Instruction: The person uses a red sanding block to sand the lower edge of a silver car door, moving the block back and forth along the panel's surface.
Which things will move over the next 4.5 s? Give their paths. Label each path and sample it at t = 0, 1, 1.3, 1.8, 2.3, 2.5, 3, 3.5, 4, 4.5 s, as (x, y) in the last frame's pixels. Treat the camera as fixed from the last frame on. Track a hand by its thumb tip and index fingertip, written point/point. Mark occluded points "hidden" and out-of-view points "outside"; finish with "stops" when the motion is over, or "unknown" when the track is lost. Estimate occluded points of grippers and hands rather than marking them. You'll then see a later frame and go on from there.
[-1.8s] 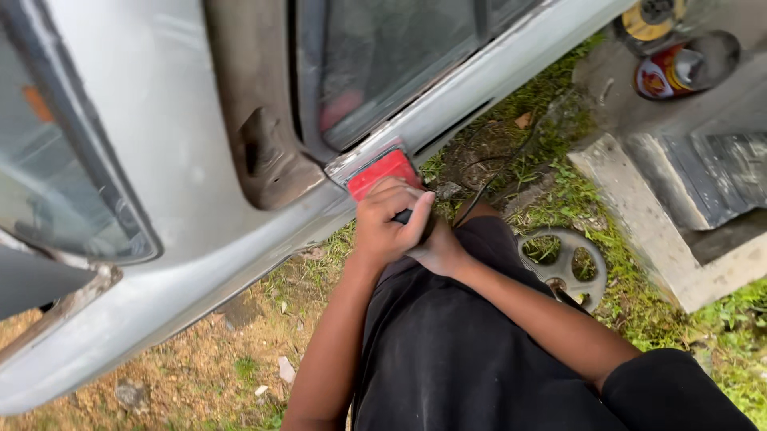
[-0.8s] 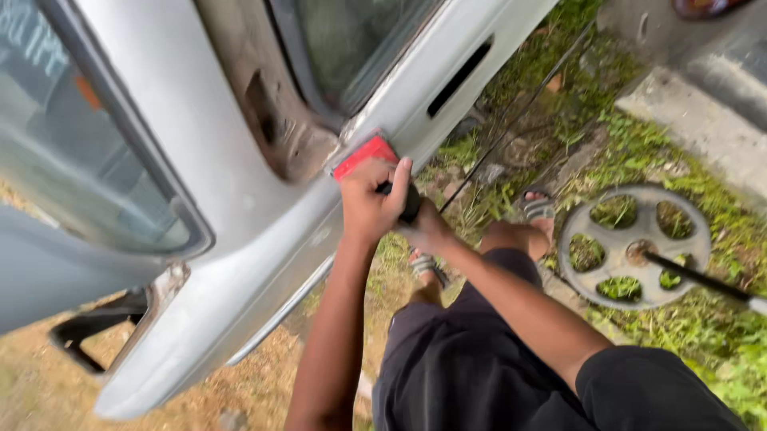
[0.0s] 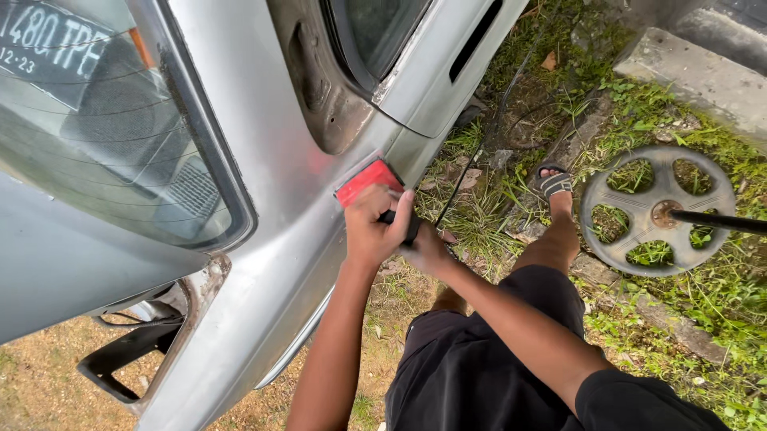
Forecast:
red and black palm sander: (378, 198) (437, 75) (450, 58) (426, 100) (433, 93) (445, 50) (431, 77) (434, 91) (437, 83) (448, 55)
left hand: (411, 199)/(399, 227) (483, 30)/(471, 69) (497, 18)/(485, 56) (481, 59)/(467, 95) (475, 62)/(465, 97) (492, 10)/(481, 49) (481, 48)/(471, 85) (479, 63)/(469, 95) (483, 53)/(473, 86) (497, 9)/(487, 50)
right hand: (395, 249)/(402, 250) (468, 134)/(478, 95) (476, 121)/(490, 61) (456, 144)/(465, 110) (449, 148)/(475, 99) (479, 97)/(492, 56) (440, 127)/(464, 83) (445, 147)/(470, 97) (446, 145)/(469, 92) (460, 121)/(483, 67)

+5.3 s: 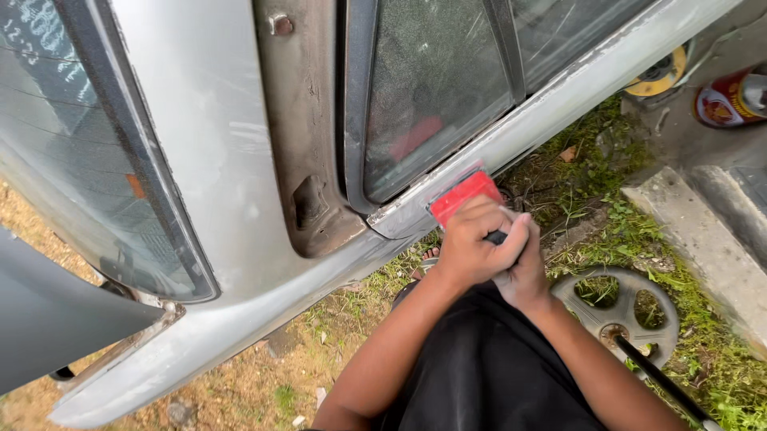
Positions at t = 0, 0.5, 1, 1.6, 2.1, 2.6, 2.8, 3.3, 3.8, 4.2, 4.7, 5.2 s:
red and black palm sander: (472, 207) (497, 186) (511, 166) (531, 161) (524, 166) (579, 128) (590, 129) (578, 138) (577, 147) (566, 137) (582, 124) (574, 115)
left hand: (530, 221)/(508, 250) (562, 200)/(538, 225) (572, 170)/(547, 204) (590, 163)/(565, 198) (592, 164)/(563, 199) (679, 113)/(643, 154) (684, 121)/(651, 153) (671, 151)/(654, 158) (655, 147)/(656, 170) (655, 186)/(635, 146) (671, 151)/(663, 146) (662, 141)/(663, 131)
right hand: (481, 267)/(514, 217) (504, 243)/(526, 206) (505, 221)/(542, 176) (517, 237)/(547, 181) (515, 232)/(554, 181) (576, 203)/(611, 145) (581, 195)/(619, 143) (580, 157)/(599, 124) (576, 197)/(605, 151) (574, 181)/(598, 130) (584, 189)/(606, 133) (576, 176)/(610, 121)

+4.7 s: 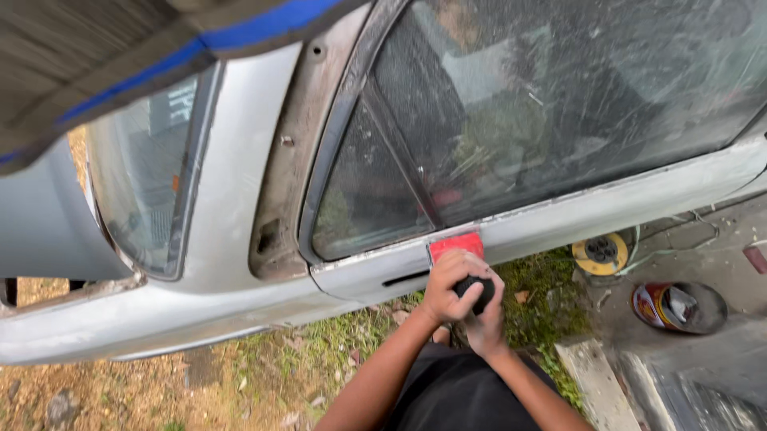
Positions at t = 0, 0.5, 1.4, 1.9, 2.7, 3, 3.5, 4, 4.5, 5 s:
red and black palm sander: (460, 260) (460, 253) (471, 263) (474, 265) (465, 269) (480, 264) (483, 272) (478, 263) (480, 268) (486, 259)
left hand: (482, 289)/(488, 287) (482, 282)/(492, 279) (487, 287)/(498, 282) (496, 281)/(502, 281) (506, 291)/(496, 292) (519, 287)/(515, 291) (515, 289)/(514, 296) (508, 280)/(508, 288) (511, 286)/(509, 293) (521, 278)/(517, 284)
right hand: (460, 307)/(488, 276) (463, 299)/(494, 270) (466, 300)/(493, 273) (466, 306)/(494, 273) (459, 314)/(489, 280) (468, 316)/(496, 282) (471, 300)/(500, 261) (474, 325)/(499, 289) (474, 328)/(501, 293) (478, 316)/(505, 282)

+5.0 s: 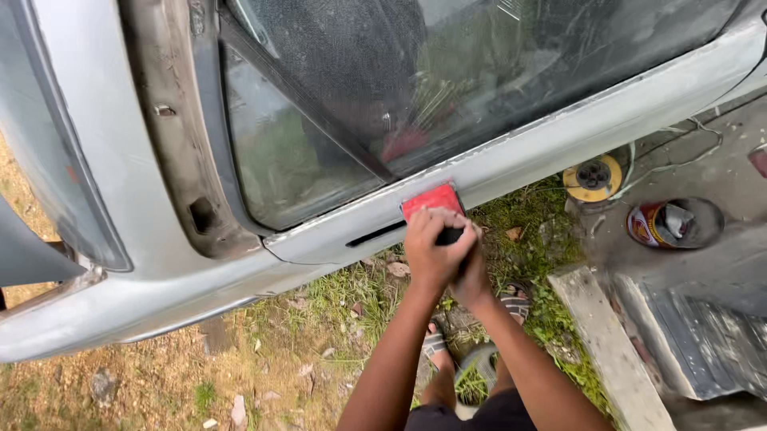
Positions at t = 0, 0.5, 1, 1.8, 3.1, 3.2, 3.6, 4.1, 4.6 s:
red and black palm sander: (435, 210) (427, 211) (426, 213) (394, 225) (463, 196) (446, 199) (359, 242) (383, 233) (438, 205)
left hand: (466, 228)/(460, 235) (456, 232)/(451, 238) (457, 235)/(449, 242) (417, 242)/(412, 250) (504, 217)/(501, 218) (483, 223)/(479, 224) (375, 258)/(369, 267) (407, 251)/(401, 259) (472, 225)/(466, 232)
right hand: (438, 268)/(462, 230) (432, 271)/(454, 233) (425, 269)/(447, 232) (400, 282)/(417, 234) (448, 261)/(469, 215) (435, 262)/(456, 217) (368, 299)/(384, 249) (393, 279)/(411, 244) (446, 250)/(471, 217)

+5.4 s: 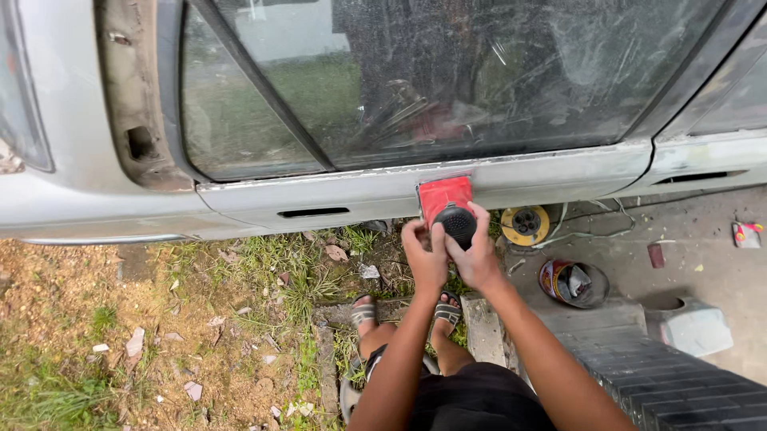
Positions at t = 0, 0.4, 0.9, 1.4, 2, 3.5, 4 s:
red and black palm sander: (448, 206) (443, 190) (433, 200) (432, 198) (429, 202) (385, 211) (421, 203)
left hand: (440, 231)/(425, 229) (439, 205)/(423, 213) (438, 231)/(413, 222) (441, 230)/(415, 218) (433, 237)/(414, 224) (391, 227)/(371, 212) (426, 231)/(410, 225)
right hand: (445, 243)/(470, 209) (451, 233)/(460, 194) (406, 216)/(426, 229) (413, 209)/(432, 228) (412, 216)/(433, 232) (372, 220)/(386, 240) (414, 209)/(425, 234)

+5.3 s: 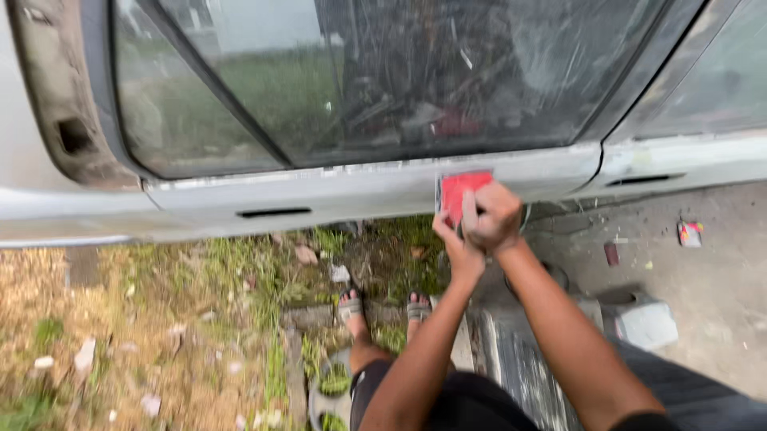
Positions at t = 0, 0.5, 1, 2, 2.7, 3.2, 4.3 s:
red and black palm sander: (466, 198) (459, 191) (432, 207) (414, 202) (460, 199) (462, 202) (479, 203)
left hand: (467, 225)/(449, 217) (454, 226)/(440, 216) (425, 233)/(420, 234) (407, 234)/(404, 233) (456, 217)/(458, 231) (458, 221)/(466, 232) (478, 217)/(473, 236)
right hand: (471, 197)/(480, 223) (464, 189)/(471, 217) (425, 200)/(438, 226) (412, 202)/(423, 231) (463, 211)/(485, 203) (465, 213)/(487, 204) (483, 212)/(502, 204)

